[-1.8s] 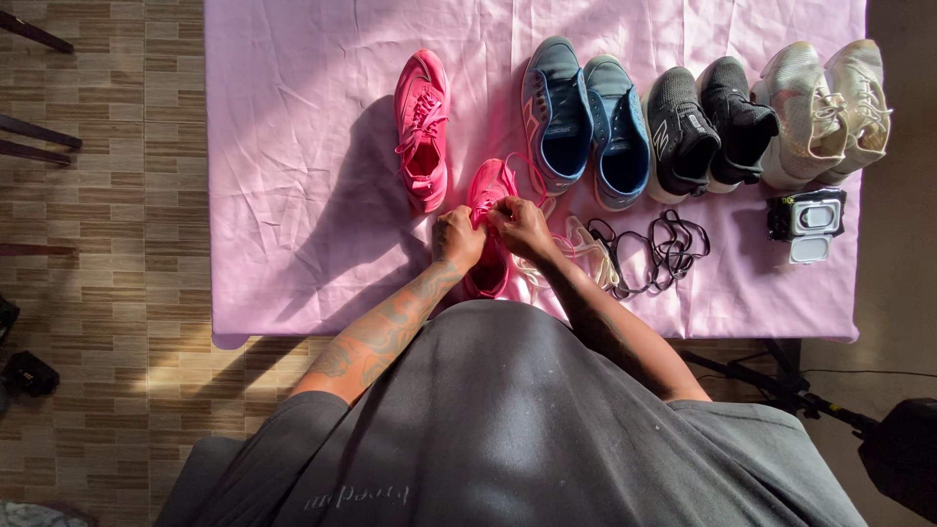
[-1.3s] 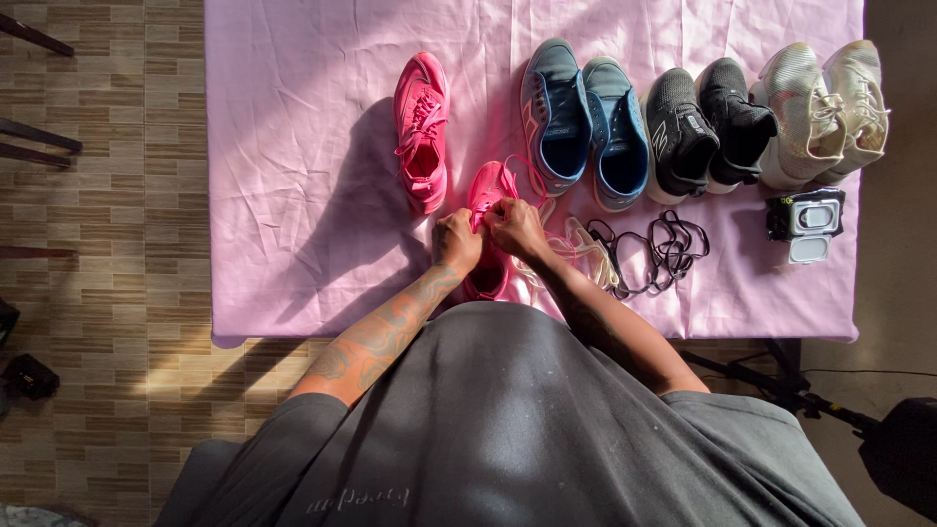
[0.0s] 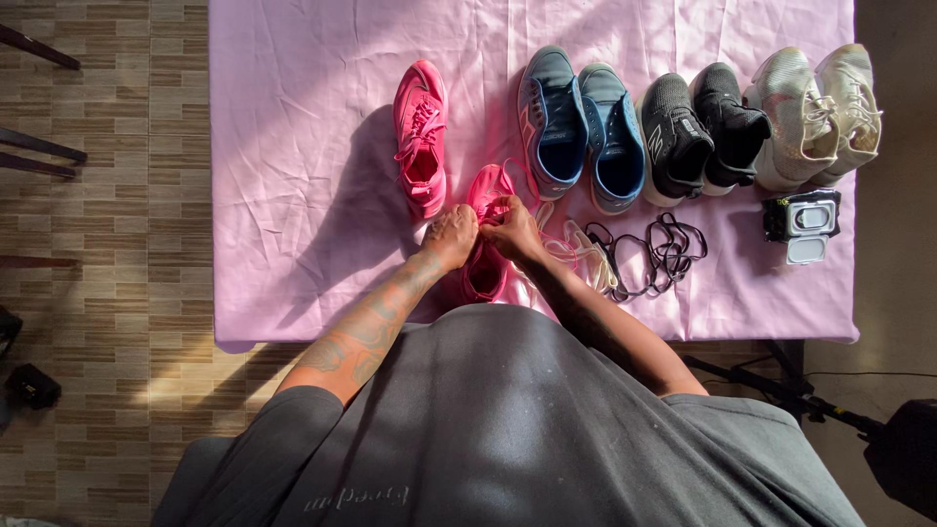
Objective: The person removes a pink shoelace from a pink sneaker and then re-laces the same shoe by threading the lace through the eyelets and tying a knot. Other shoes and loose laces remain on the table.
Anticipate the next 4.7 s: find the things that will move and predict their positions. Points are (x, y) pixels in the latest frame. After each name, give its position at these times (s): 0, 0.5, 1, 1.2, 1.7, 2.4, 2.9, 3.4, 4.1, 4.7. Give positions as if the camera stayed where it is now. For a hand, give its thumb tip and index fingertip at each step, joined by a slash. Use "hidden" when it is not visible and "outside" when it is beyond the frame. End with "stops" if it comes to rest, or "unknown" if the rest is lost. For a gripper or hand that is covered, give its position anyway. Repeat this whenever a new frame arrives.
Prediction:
pink shoelace: (488, 217) (490, 218) (476, 223) (469, 221) (469, 223) (478, 218) (468, 219) (472, 219) stops
left hand: (475, 221)/(469, 217) (477, 225)/(471, 221) (417, 242)/(408, 235) (357, 252)/(351, 250) (280, 299)/(266, 301) (448, 220)/(446, 223) (459, 221)/(458, 212) (467, 221)/(462, 217) (465, 223)/(459, 226) (455, 226)/(451, 233)
right hand: (483, 229)/(498, 205) (482, 228)/(492, 205) (477, 231)/(501, 197) (491, 220)/(499, 201) (515, 190)/(517, 180) (507, 218)/(514, 217) (478, 217)/(477, 207) (480, 210)/(486, 206) (487, 209)/(484, 205) (495, 228)/(504, 224)

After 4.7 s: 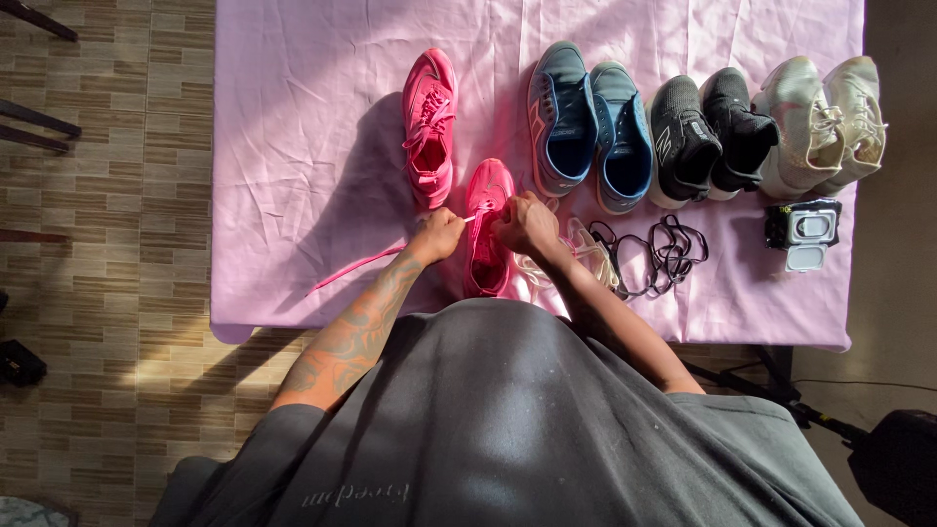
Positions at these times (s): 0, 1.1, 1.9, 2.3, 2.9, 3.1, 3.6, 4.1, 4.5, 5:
pink sneaker: (489, 228) (483, 230) (491, 209) (494, 214) (493, 206) stops
pink shoelace: (480, 214) (481, 217) (487, 183) (493, 194) (498, 192) (492, 186) (489, 173) (481, 178) stops
left hand: (459, 219)/(454, 227) (465, 223)/(459, 230) (450, 207)/(437, 212) (360, 174)/(349, 175) (483, 201)/(475, 196) (481, 202)/(468, 196) (487, 201)/(472, 195) stops
right hand: (499, 223)/(508, 219) (500, 222)/(512, 230) (535, 196)/(530, 198) (711, 158)/(692, 160) (585, 155)/(587, 145) (548, 167)/(550, 153) (509, 175)/(509, 168) (492, 189)/(493, 188) stops

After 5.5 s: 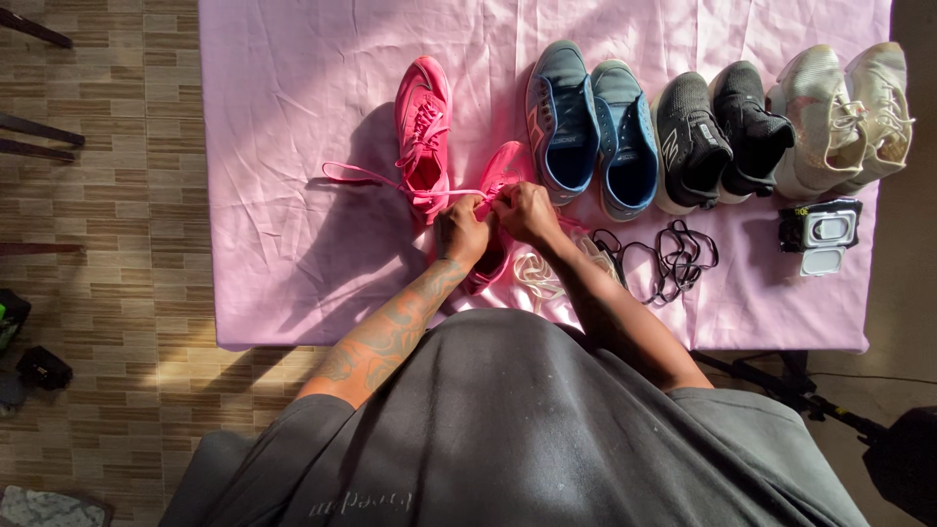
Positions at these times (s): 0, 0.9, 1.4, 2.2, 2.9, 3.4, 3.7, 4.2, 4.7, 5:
left hand: (493, 212)/(483, 201) (490, 211)/(483, 204) (487, 213)/(482, 205) (486, 207)/(485, 214) (482, 212)/(479, 221) (484, 208)/(494, 211) (481, 209)/(483, 219) (476, 205)/(480, 207) stops
right hand: (495, 201)/(500, 198) (495, 207)/(493, 209) (497, 212)/(497, 215) (495, 209)/(491, 213) (498, 210)/(497, 214) (501, 206)/(506, 213) (502, 210)/(511, 219) (492, 208)/(493, 210) (491, 208)/(491, 212) (484, 215)/(491, 224)

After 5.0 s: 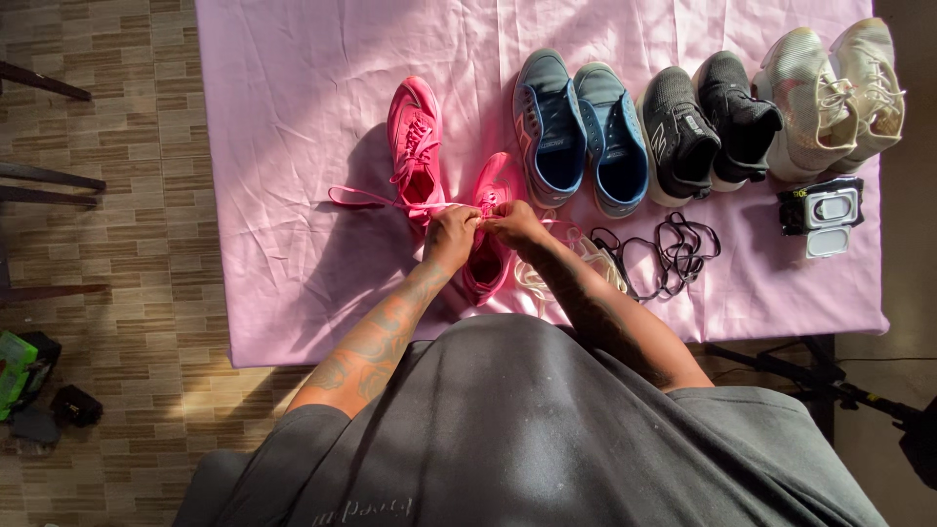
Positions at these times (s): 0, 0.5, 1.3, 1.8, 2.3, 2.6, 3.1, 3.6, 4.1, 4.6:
pink shoelace: (485, 209) (480, 210) (481, 209) (486, 208) (484, 207) (479, 213) (471, 220) (468, 221) (459, 242) (478, 258)
left hand: (476, 217)/(477, 212) (436, 231)/(428, 228) (284, 310)/(267, 305) (477, 223)/(477, 209) (466, 216)/(460, 222) (458, 224)/(451, 233) (381, 262)/(376, 258) (402, 214)/(401, 204) (237, 229)/(243, 273) (323, 148)/(332, 111)
right hand: (481, 221)/(489, 230) (490, 223)/(496, 219) (510, 198)/(510, 184) (497, 234)/(519, 212) (511, 234)/(515, 204) (515, 235)/(515, 206) (507, 240)/(515, 212) stops

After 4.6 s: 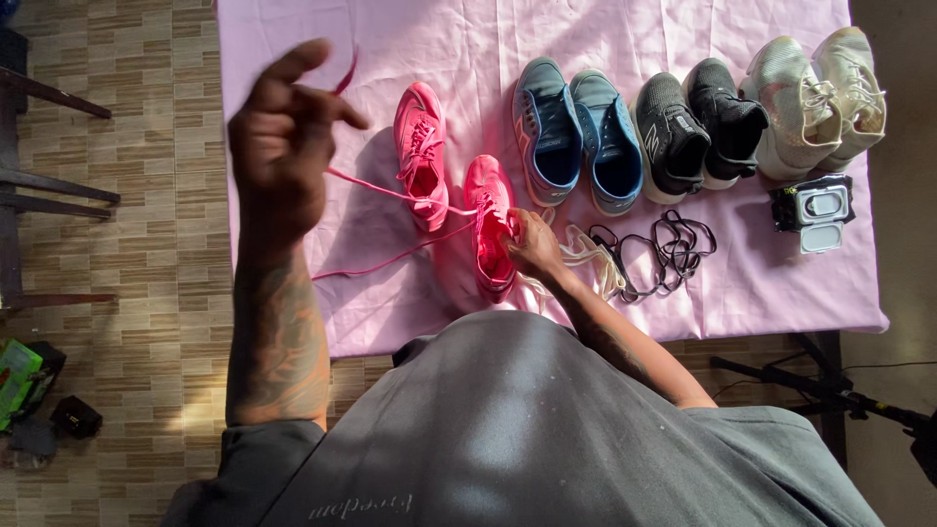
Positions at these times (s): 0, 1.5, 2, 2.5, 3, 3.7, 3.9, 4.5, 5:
pink shoelace: (467, 214) (491, 209) (495, 209) (499, 207) (499, 208) (490, 210) (492, 208) (497, 213) (493, 207)
left hand: (326, 103)/(335, 74) (497, 198)/(493, 197) (497, 200)/(502, 199) (499, 196)/(506, 183) (498, 199)/(501, 192) (485, 191)/(491, 186) (489, 190)/(494, 186) (493, 211)/(494, 204) (485, 210)/(477, 198)
right hand: (502, 236)/(512, 211) (498, 220)/(511, 205) (505, 216)/(514, 208) (506, 215)/(516, 203) (505, 214)/(514, 204) (488, 214)/(509, 210) (492, 212)/(507, 211) stops

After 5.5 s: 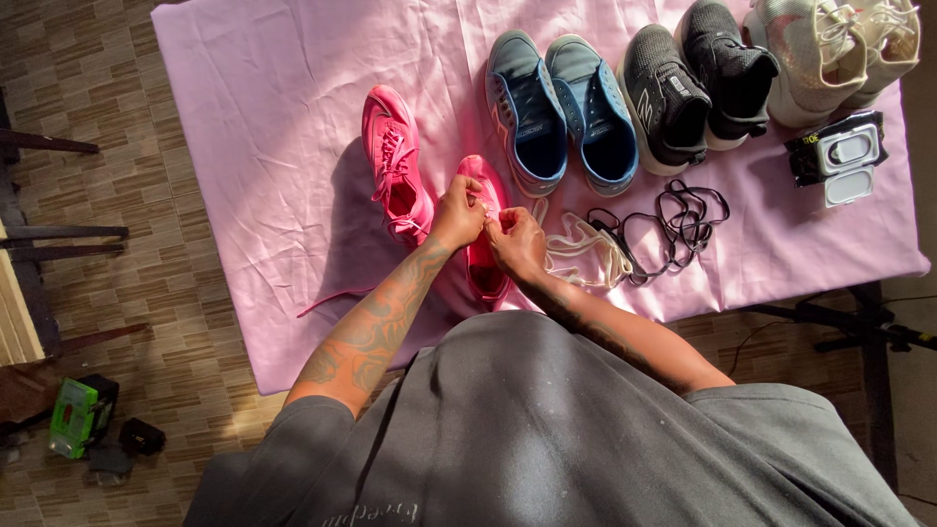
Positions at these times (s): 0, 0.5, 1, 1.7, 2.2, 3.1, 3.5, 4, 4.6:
pink shoelace: (486, 214) (482, 221) (483, 222) (481, 230) (481, 229) (479, 232) (479, 227) (482, 219) (465, 225)
left hand: (480, 202)/(474, 188) (480, 206)/(479, 191) (481, 210)/(481, 196) (480, 215)/(476, 206) (473, 211)/(478, 207) (473, 217)/(476, 217) (470, 219)/(474, 217) (461, 216)/(470, 203) (413, 255)/(403, 250)
right hand: (489, 219)/(503, 219) (487, 224)/(500, 219) (489, 226)/(501, 221) (495, 224)/(495, 217) (500, 220)/(499, 215) (496, 229)/(505, 220) (486, 232)/(491, 227) (500, 228)/(516, 233) (500, 236)/(516, 230)

